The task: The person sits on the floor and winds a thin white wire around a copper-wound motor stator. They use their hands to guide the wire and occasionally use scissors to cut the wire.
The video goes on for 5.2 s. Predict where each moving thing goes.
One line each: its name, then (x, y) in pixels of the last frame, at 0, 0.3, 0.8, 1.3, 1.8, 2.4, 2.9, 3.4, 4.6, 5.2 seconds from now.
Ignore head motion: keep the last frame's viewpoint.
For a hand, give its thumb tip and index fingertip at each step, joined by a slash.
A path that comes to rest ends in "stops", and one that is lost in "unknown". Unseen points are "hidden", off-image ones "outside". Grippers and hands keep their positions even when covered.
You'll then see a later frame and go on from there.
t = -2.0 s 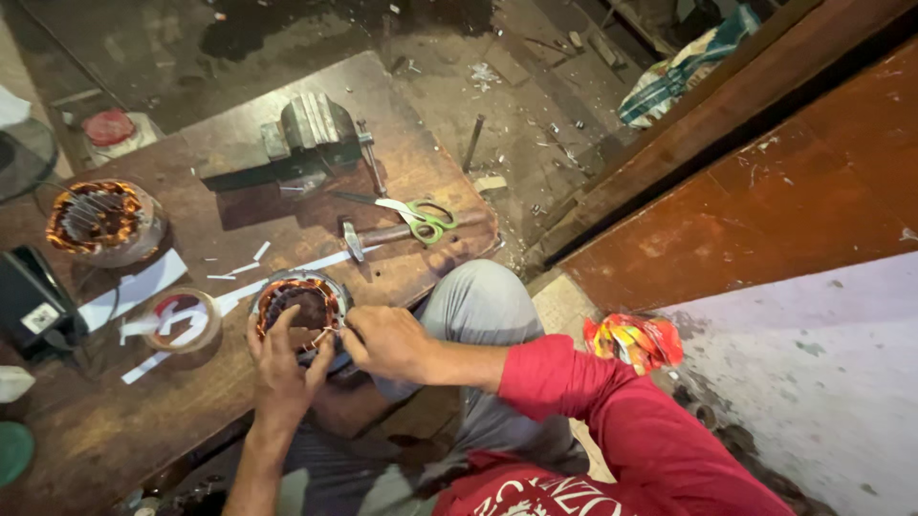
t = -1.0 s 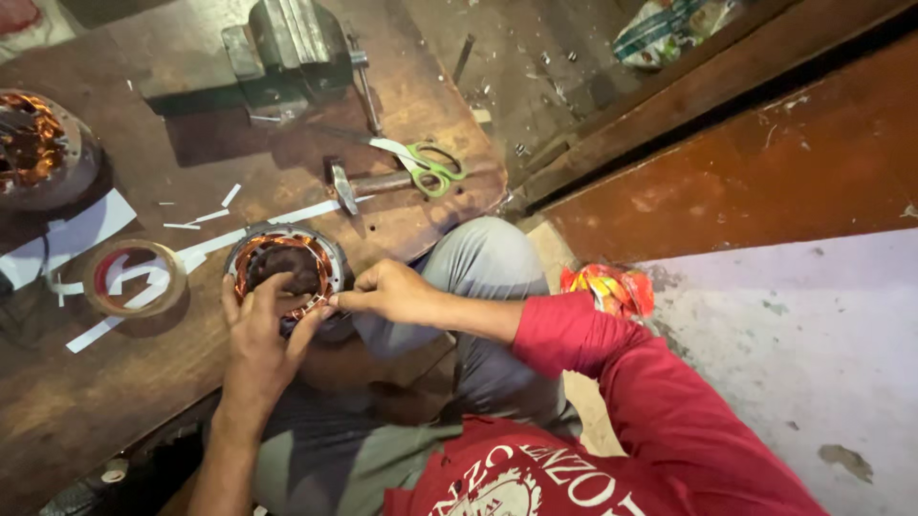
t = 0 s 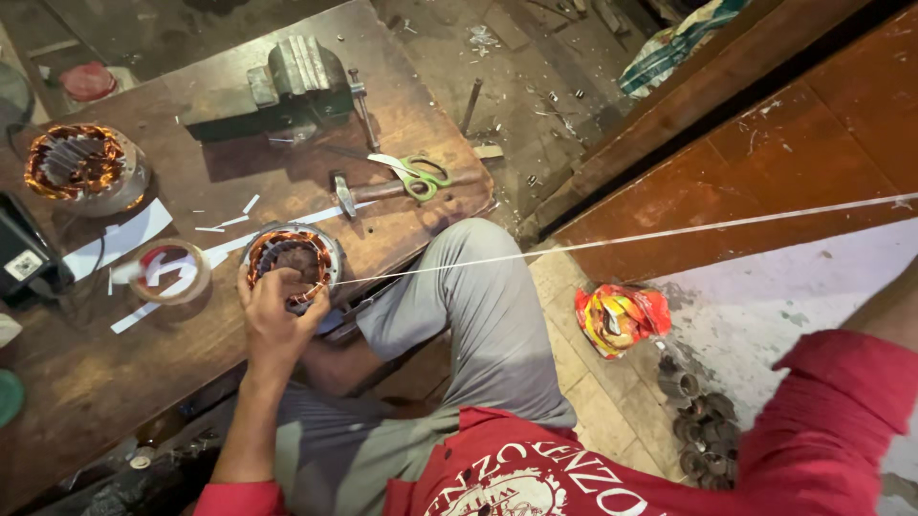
copper-wound motor stator: (291, 268) (283, 273) (264, 261) (252, 266) (258, 262) (270, 252) (268, 271) stops
thin white wire: (428, 296) (462, 297) (447, 286) (457, 285) (455, 292) (468, 282) (450, 283) (395, 283) (319, 288) (313, 285)
left hand: (323, 294)/(296, 277) (315, 293)/(284, 268) (302, 291)/(275, 254) (285, 286)/(250, 254) (297, 290)/(230, 256) (303, 276)/(252, 242) (302, 296)/(240, 259) (304, 294)/(248, 258) (301, 296)/(257, 254) (307, 290)/(255, 250)

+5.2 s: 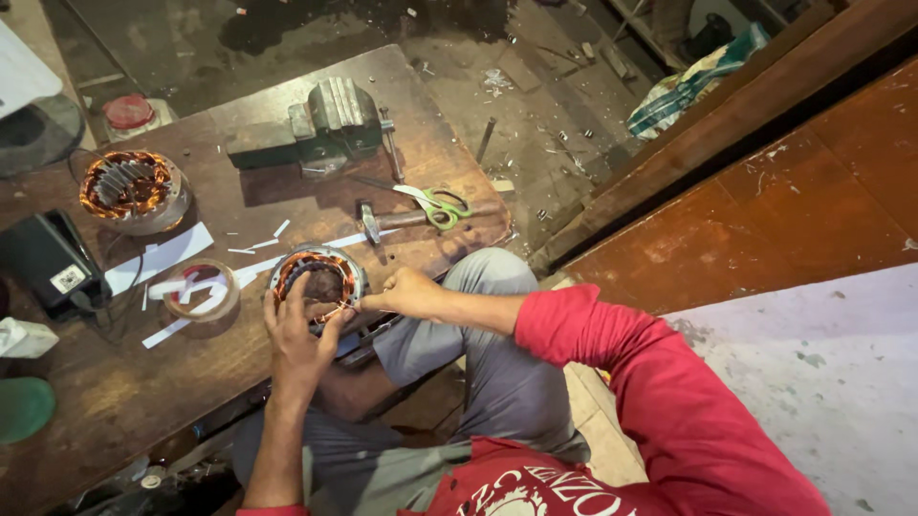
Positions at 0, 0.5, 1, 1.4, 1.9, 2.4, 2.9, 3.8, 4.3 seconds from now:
copper-wound motor stator: (316, 285) (316, 285) (320, 285) (322, 286) (314, 286) (300, 288) (299, 288) (293, 299) (300, 291)
thin white wire: (351, 305) (469, 311) (632, 275) (477, 310) (483, 304) (481, 307) (476, 307) (419, 293) (371, 303)
left hand: (347, 311)/(304, 270) (344, 306)/(313, 286) (346, 317)/(336, 284) (347, 318)/(341, 279) (345, 314)/(330, 275) (331, 317)/(277, 278) (332, 319)/(279, 279) (320, 329)/(283, 281) (322, 325)/(305, 285)
right hand: (363, 305)/(396, 308) (427, 259)/(434, 253) outside (669, 208)/(666, 208) (348, 295)/(344, 286) (380, 305)/(387, 303) (355, 304)/(372, 310) (544, 239)/(603, 206) (386, 287)/(389, 306)

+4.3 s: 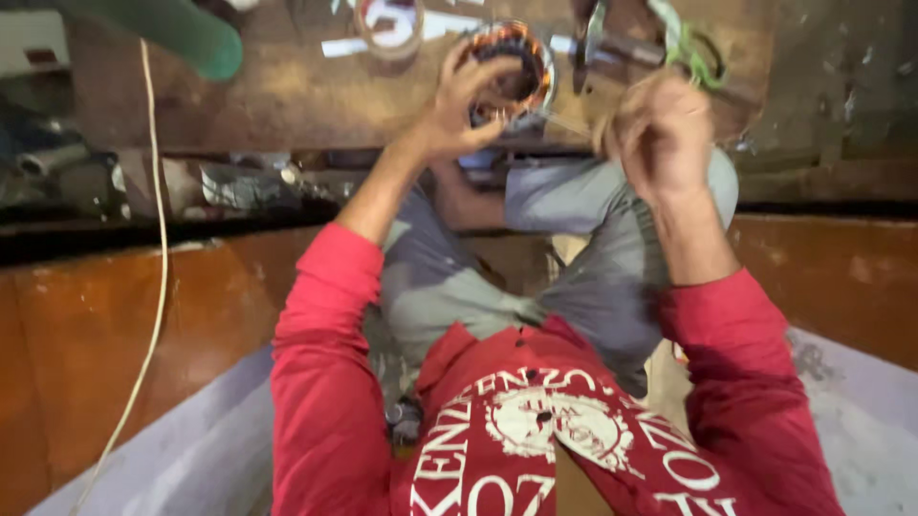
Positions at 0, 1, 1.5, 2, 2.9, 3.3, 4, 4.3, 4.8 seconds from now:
copper-wound motor stator: (503, 73) (520, 66) (522, 81) (516, 87) (507, 65) (508, 69) (509, 69) (512, 66) (506, 73)
thin white wire: (571, 129) (539, 121) (721, 145) (866, 258) (671, 174) (678, 175) (671, 174) (658, 170) (635, 147)
left hand: (501, 125)/(514, 69) (528, 133)/(522, 111) (528, 131)/(519, 120) (527, 141)/(557, 103) (524, 114)/(525, 57) (523, 119)/(495, 44) (528, 118)/(498, 47) stops
right hand: (601, 119)/(584, 143) (551, 127)/(584, 169) (888, 178)/(900, 165) outside (593, 119)/(610, 116) (581, 135)/(603, 120) (549, 111)/(570, 127) (538, 100)/(542, 78) (686, 128)/(732, 85)

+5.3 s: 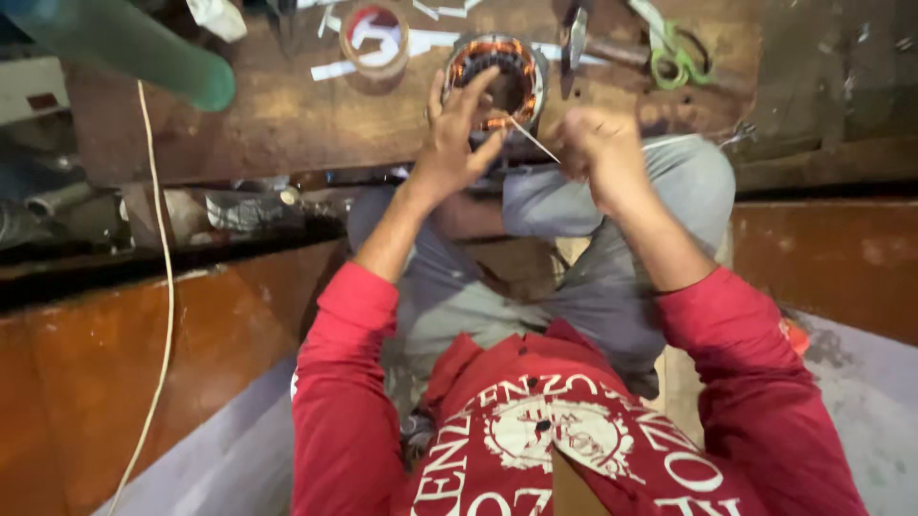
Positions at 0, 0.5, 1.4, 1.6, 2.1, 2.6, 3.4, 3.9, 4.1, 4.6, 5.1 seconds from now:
copper-wound motor stator: (492, 83) (495, 78) (499, 79) (497, 71) (486, 77) (473, 56) stops
thin white wire: (536, 142) (635, 149) (810, 161) (884, 177) (612, 148) (547, 114) (547, 123) (550, 126) (549, 126) (541, 119) (525, 83)
left hand: (501, 133)/(492, 67) (509, 127)/(492, 62) (511, 130)/(526, 95) (511, 124)/(528, 94) (498, 123)/(503, 60) (493, 111)/(490, 55) (491, 117)/(470, 50) (496, 119)/(475, 51) (495, 118)/(474, 50) stops
right hand: (558, 127)/(559, 155) (530, 128)/(538, 156) outside outside (510, 88)/(507, 80) (566, 118)/(567, 119) (570, 90)/(584, 93) (570, 89)/(582, 91) (569, 92)/(579, 93) (559, 101)/(560, 96) (515, 108)/(526, 78)

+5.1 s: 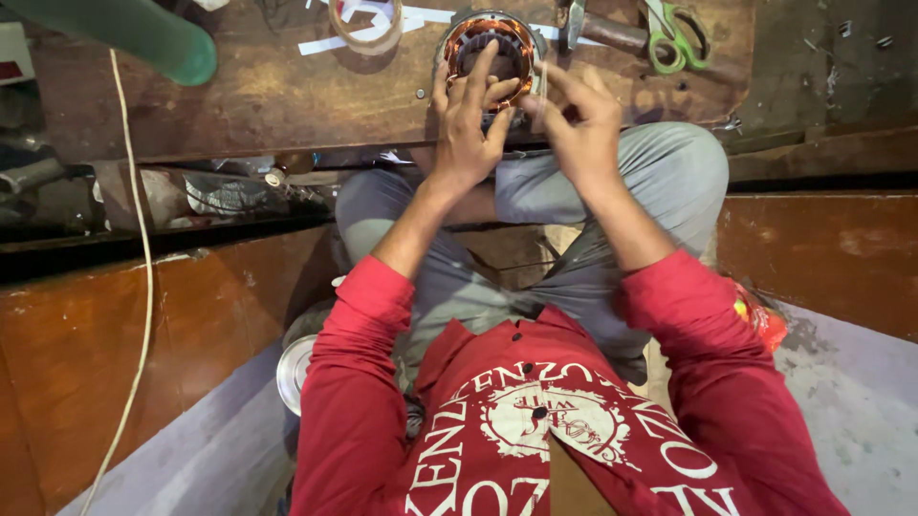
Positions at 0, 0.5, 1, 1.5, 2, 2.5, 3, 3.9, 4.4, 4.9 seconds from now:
copper-wound motor stator: (491, 60) (479, 55) (497, 65) (500, 73) (501, 78) (494, 69) (492, 68) (491, 69) (494, 65) (484, 77)
thin white wire: (542, 83) (702, 77) (562, 90) (525, 120) (536, 122) (534, 138) (531, 155) (538, 164) (530, 59) hidden
left hand: (510, 112)/(489, 47) (502, 110)/(479, 40) (493, 126)/(492, 46) (512, 118)/(495, 47) (523, 128)/(508, 107) (496, 125)/(491, 111) (499, 123)/(509, 65) (498, 119)/(492, 48) (502, 122)/(495, 56) (496, 121)/(486, 51)
right hand: (531, 108)/(543, 77) (782, 90)/(831, 61) (582, 115)/(573, 107) (532, 119)/(544, 143) (546, 122)/(556, 137) unknown

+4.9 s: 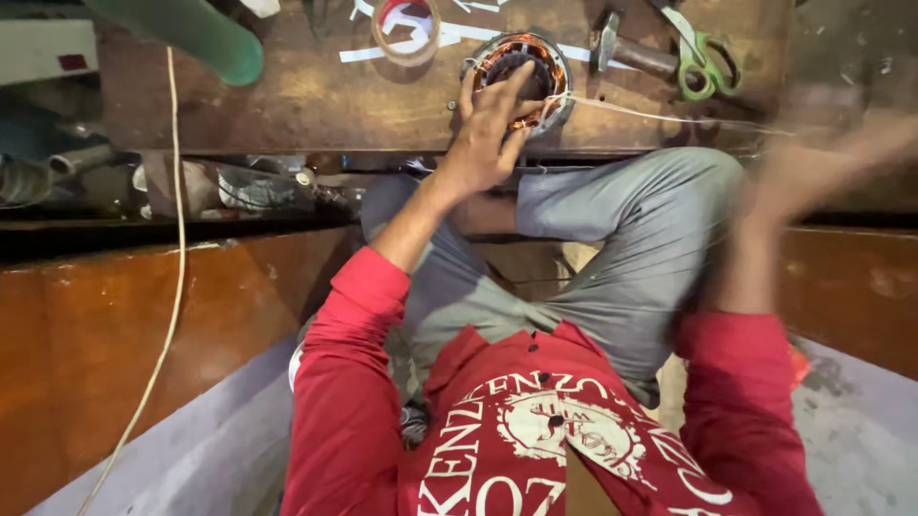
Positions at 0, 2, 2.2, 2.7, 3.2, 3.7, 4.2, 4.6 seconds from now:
thin white wire: hidden (737, 139) (568, 137) (574, 164) (571, 163) (560, 86) (667, 76) (552, 163)
left hand: (525, 127)/(522, 58) (524, 126)/(549, 92) (537, 119)/(540, 58) (535, 120)/(544, 65) (538, 123)/(519, 48) (537, 120)/(516, 53) (534, 121)/(519, 48) (527, 132)/(531, 67)

